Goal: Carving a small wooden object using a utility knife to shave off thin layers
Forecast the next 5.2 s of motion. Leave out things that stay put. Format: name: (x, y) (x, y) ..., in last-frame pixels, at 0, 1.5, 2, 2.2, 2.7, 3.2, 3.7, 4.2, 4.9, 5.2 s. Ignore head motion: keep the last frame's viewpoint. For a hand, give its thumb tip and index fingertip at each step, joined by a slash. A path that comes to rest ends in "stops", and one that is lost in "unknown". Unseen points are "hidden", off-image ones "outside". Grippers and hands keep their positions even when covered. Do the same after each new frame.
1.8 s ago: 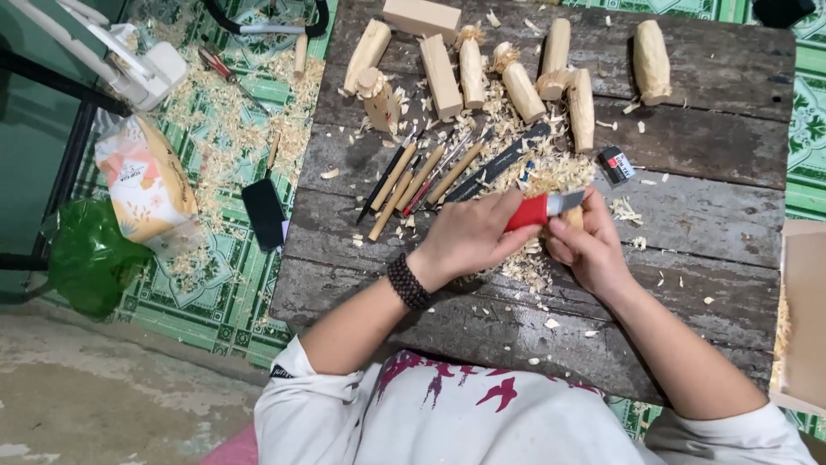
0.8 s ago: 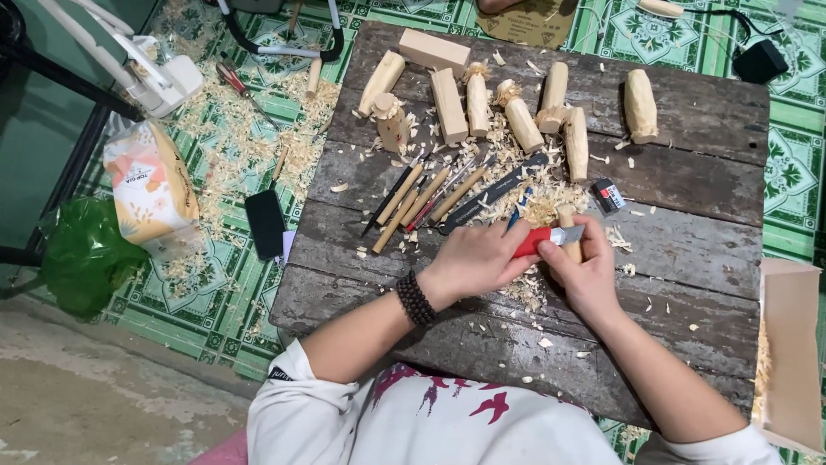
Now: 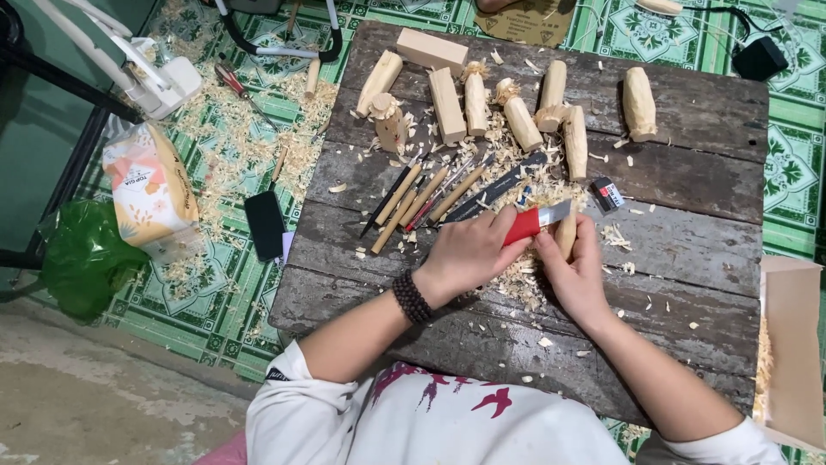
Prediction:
red utility knife: (521, 226) (538, 233) (532, 231) (536, 229) (545, 241) (536, 247) (531, 240) (525, 235) (530, 230) (523, 238)
small whittled wooden piece: (565, 235) (591, 216) (580, 214) (583, 208) (593, 221) (581, 234) (576, 236) stops
right hand: (551, 234)/(563, 219) (569, 223)/(569, 215) (557, 222)/(558, 224) (558, 220)/(558, 219) (567, 235)/(576, 275) (552, 253)/(564, 226) (546, 236)/(558, 230) (536, 239)/(553, 231) (546, 227)/(554, 229) (528, 243)/(551, 225)

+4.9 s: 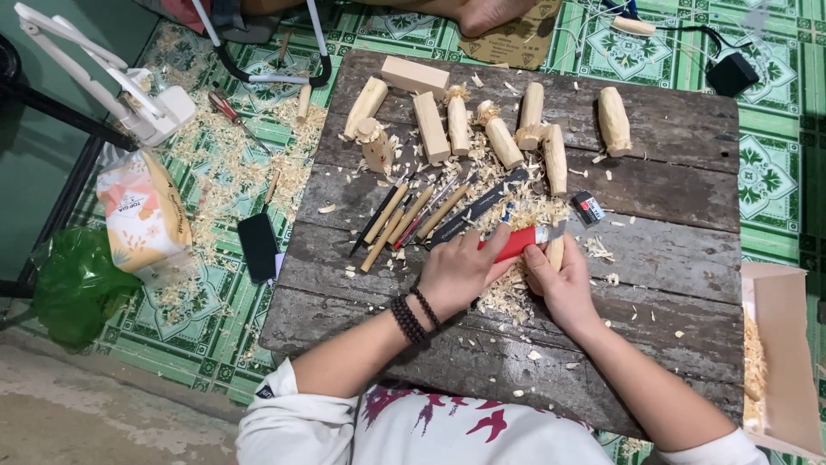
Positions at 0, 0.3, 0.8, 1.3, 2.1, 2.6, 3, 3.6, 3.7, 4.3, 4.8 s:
small whittled wooden piece: (555, 248) (554, 247) (553, 243) (548, 242) (546, 238) (550, 240) (551, 242) (555, 238) (555, 240) (550, 232) (553, 240)
right hand: (530, 240)/(537, 241) (513, 256)/(535, 238) (519, 244)/(535, 239) (518, 254)/(535, 221) (518, 252)/(525, 223) (520, 240)/(533, 236) (527, 241)/(538, 232) (518, 253)/(536, 242) (522, 242)/(536, 242) (521, 256)/(534, 219) (531, 230)/(537, 248)

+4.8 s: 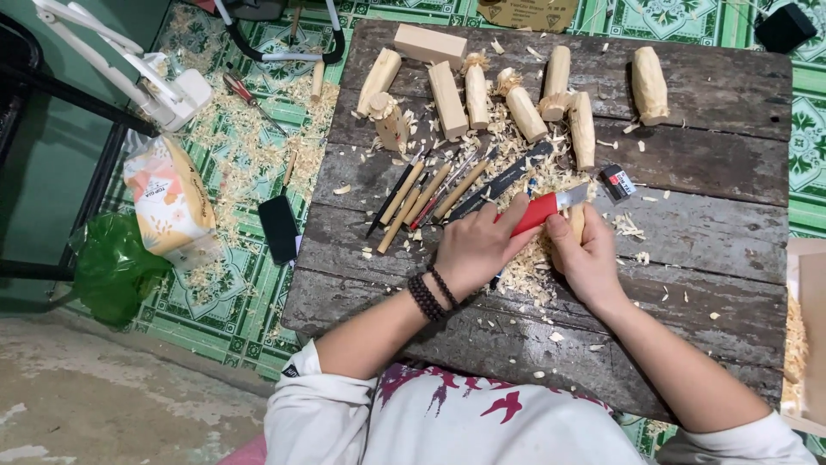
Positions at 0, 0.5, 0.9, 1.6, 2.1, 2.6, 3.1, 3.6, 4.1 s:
red utility knife: (534, 213) (523, 224) (520, 224) (522, 225) (524, 229) (532, 217) (527, 227) stops
left hand: (533, 234)/(523, 204) (525, 245)/(515, 210) (522, 245)/(510, 214) (523, 246)/(509, 215) (521, 248)/(511, 216) (533, 237)/(515, 209) (531, 247)/(515, 220) stops
right hand: (552, 211)/(558, 230) (561, 225)/(556, 217) (560, 229)/(552, 218) (549, 235)/(555, 192) (534, 241)/(553, 218) (540, 222)/(553, 227) (551, 236)/(563, 203) (547, 218)/(553, 215) (544, 223)/(557, 221)

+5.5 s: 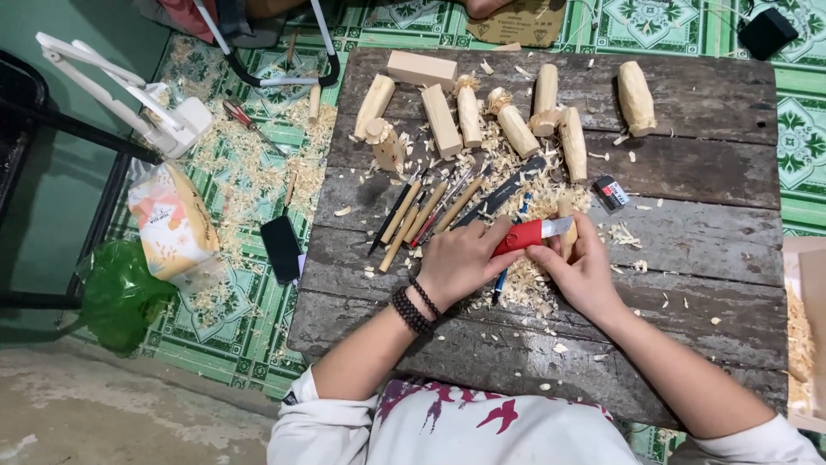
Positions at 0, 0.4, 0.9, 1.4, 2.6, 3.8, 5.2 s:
left hand: (521, 256)/(507, 227) (522, 262)/(511, 231) (527, 266)/(515, 236) (527, 252)/(507, 227) (529, 264)/(513, 233) (525, 265)/(508, 239) (533, 269)/(520, 238)
right hand: (530, 250)/(550, 217) (527, 252)/(549, 223) (531, 257)/(552, 217) (534, 239)/(548, 225) (546, 240)/(549, 221) (534, 261)/(553, 218) (539, 256)/(554, 224)

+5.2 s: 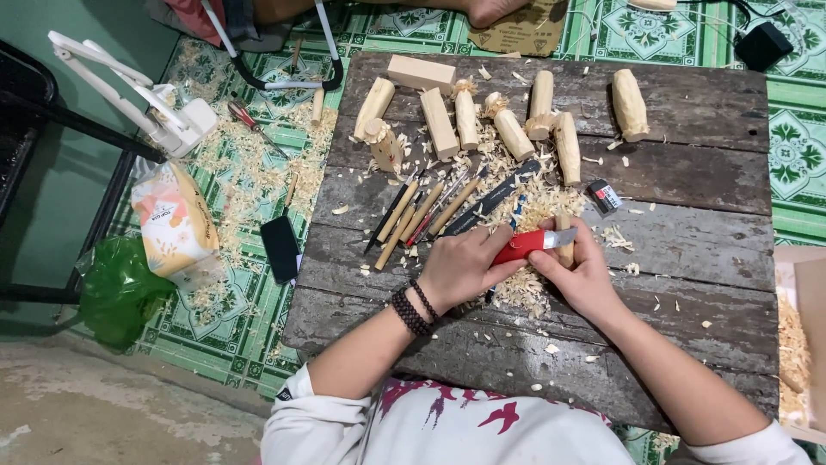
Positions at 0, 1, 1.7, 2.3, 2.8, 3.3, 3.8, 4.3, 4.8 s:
right hand: (532, 255)/(546, 224) (536, 247)/(536, 239) (526, 265)/(541, 216) (522, 248)/(542, 241) (519, 250)/(543, 237) (536, 233)/(548, 242) (518, 249)/(536, 233) (541, 241)/(543, 229) (530, 278)/(538, 224)

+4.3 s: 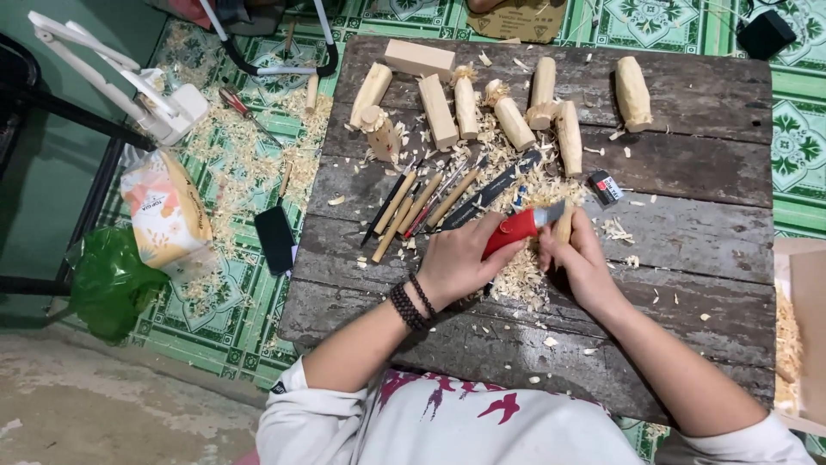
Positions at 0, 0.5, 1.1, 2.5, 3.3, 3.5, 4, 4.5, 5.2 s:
right hand: (541, 233)/(543, 221) (529, 270)/(538, 215) (529, 242)/(542, 228) (531, 245)/(546, 211) (535, 227)/(540, 215) (543, 236)/(545, 208) (526, 244)/(542, 219) (541, 221)/(545, 232) (509, 239)/(534, 226)

